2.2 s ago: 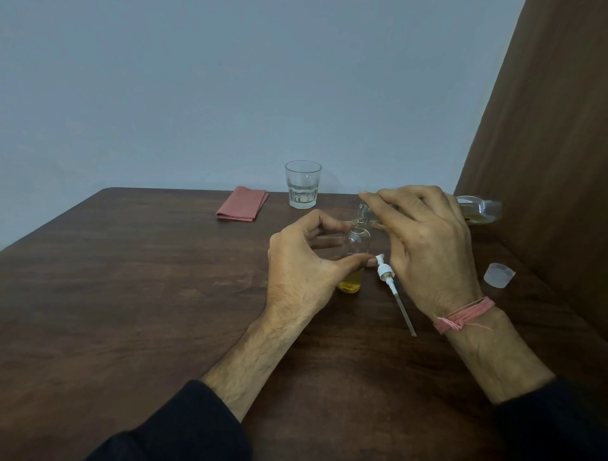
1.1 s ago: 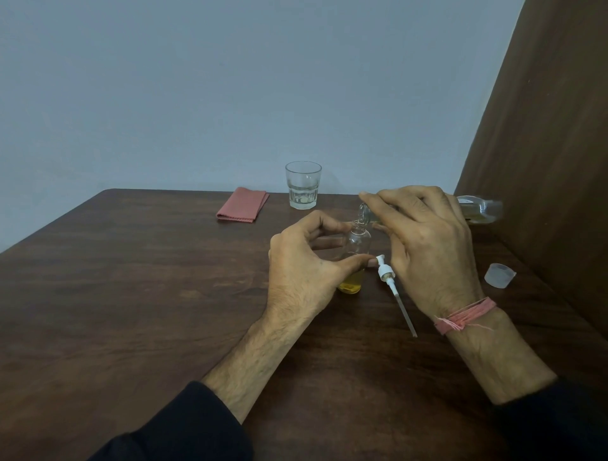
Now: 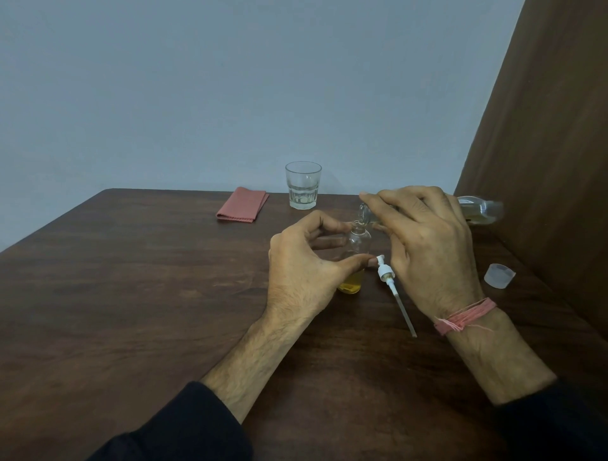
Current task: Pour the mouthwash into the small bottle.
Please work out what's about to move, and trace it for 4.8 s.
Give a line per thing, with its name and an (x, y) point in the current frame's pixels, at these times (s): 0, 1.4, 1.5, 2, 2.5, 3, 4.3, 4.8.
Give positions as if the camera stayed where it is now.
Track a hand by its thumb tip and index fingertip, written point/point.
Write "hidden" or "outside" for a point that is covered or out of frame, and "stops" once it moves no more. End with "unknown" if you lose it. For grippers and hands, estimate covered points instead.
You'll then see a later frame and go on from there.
left hand: (375, 256)/(344, 231) (375, 256)/(343, 232) (375, 257)/(343, 232) (375, 257)/(343, 233) (375, 257)/(342, 231) (378, 257)/(347, 225) (372, 273)/(347, 245) (373, 272)/(347, 245)

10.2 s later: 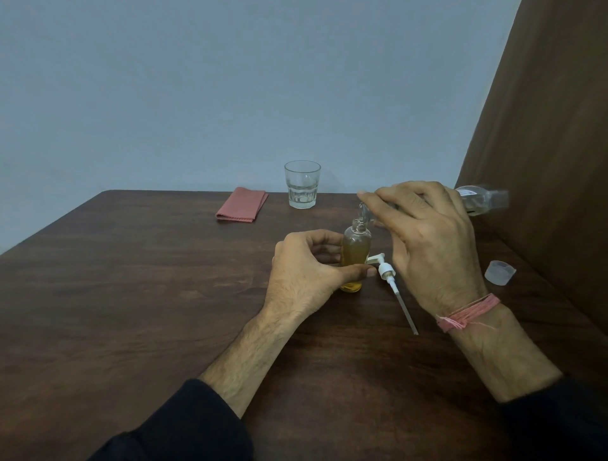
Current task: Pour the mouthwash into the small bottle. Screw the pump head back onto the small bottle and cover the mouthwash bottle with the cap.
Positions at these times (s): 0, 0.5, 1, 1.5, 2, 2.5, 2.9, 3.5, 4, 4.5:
Listerine mouthwash bottle: (447, 204) (448, 205) (447, 212) (421, 224) (450, 234) (461, 238) (464, 237) (469, 232) stops
left hand: (375, 268)/(350, 246) (374, 267)/(348, 247) (378, 269)/(350, 244) (383, 268)/(352, 239) (384, 268)/(352, 241) (382, 264)/(348, 237) (382, 263)/(347, 238) (383, 265)/(344, 235) stops
right hand: (402, 226)/(376, 187) (402, 225)/(377, 187) (399, 225)/(380, 188) (390, 224)/(388, 186) (426, 206)/(430, 175) (463, 197)/(459, 177) (491, 186)/(473, 169) (414, 216)/(430, 201) (372, 268)/(361, 251) (377, 270)/(374, 241)

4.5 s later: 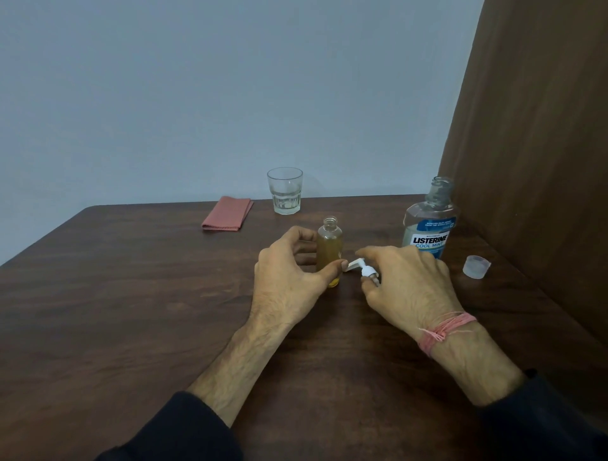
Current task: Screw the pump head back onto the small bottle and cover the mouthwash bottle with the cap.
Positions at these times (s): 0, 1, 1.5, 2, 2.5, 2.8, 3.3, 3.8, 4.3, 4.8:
small clear bottle: (329, 253) (336, 258) (341, 260) (343, 261) (345, 264) stops
white pump head with tube: (371, 275) (391, 188) (392, 192) (370, 208) (350, 228) stops
left hand: (348, 262)/(321, 240) (353, 266)/(326, 247) (360, 270)/(333, 245) (363, 271)/(337, 247) (363, 271)/(338, 251) (365, 273)/(340, 252) (366, 273)/(341, 252) (366, 274)/(342, 252) (368, 276)/(344, 254) (364, 277)/(349, 250)
right hand: (359, 272)/(355, 243) (387, 202)/(415, 176) (388, 203)/(415, 170) (364, 220)/(381, 191) (346, 240)/(355, 215) (349, 235)/(352, 216) (351, 231)/(349, 217) (354, 231)/(350, 218) (357, 232)/(351, 221) (352, 236)/(351, 221)

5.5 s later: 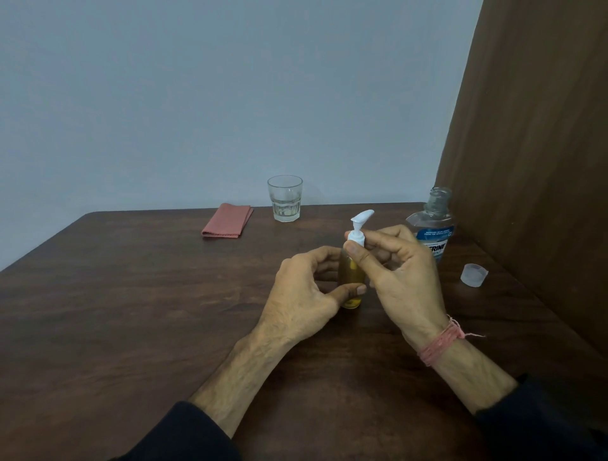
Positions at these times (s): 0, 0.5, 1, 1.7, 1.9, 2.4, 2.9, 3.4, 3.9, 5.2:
Listerine mouthwash bottle: (429, 240) (429, 240) (429, 240) (427, 246) (420, 255) (426, 260) (421, 259) (422, 258) (421, 259) (412, 257)
small clear bottle: (351, 275) (328, 259) stops
white pump head with tube: (355, 239) (328, 227) stops
translucent plastic cap: (474, 276) (474, 276) (474, 276) (473, 259) (472, 221) (483, 178) (454, 199) (446, 201) (447, 204) (437, 203)
left hand: (363, 287)/(351, 256) (337, 271)/(317, 235) (392, 273)/(374, 239) (427, 269)/(410, 235) (421, 276)/(409, 241) (428, 282)/(418, 246) (426, 282)/(413, 246) (427, 282)/(413, 248) (424, 282)/(410, 249) (421, 280)/(399, 249)
right hand: (350, 245)/(352, 231) (373, 225)/(370, 222) (490, 238)/(473, 223) (448, 257)/(453, 247) (449, 220)/(462, 211) (483, 185)/(475, 172) (443, 205)/(439, 180) (453, 198)/(435, 188) (451, 198)/(435, 188) (419, 220)/(436, 186)

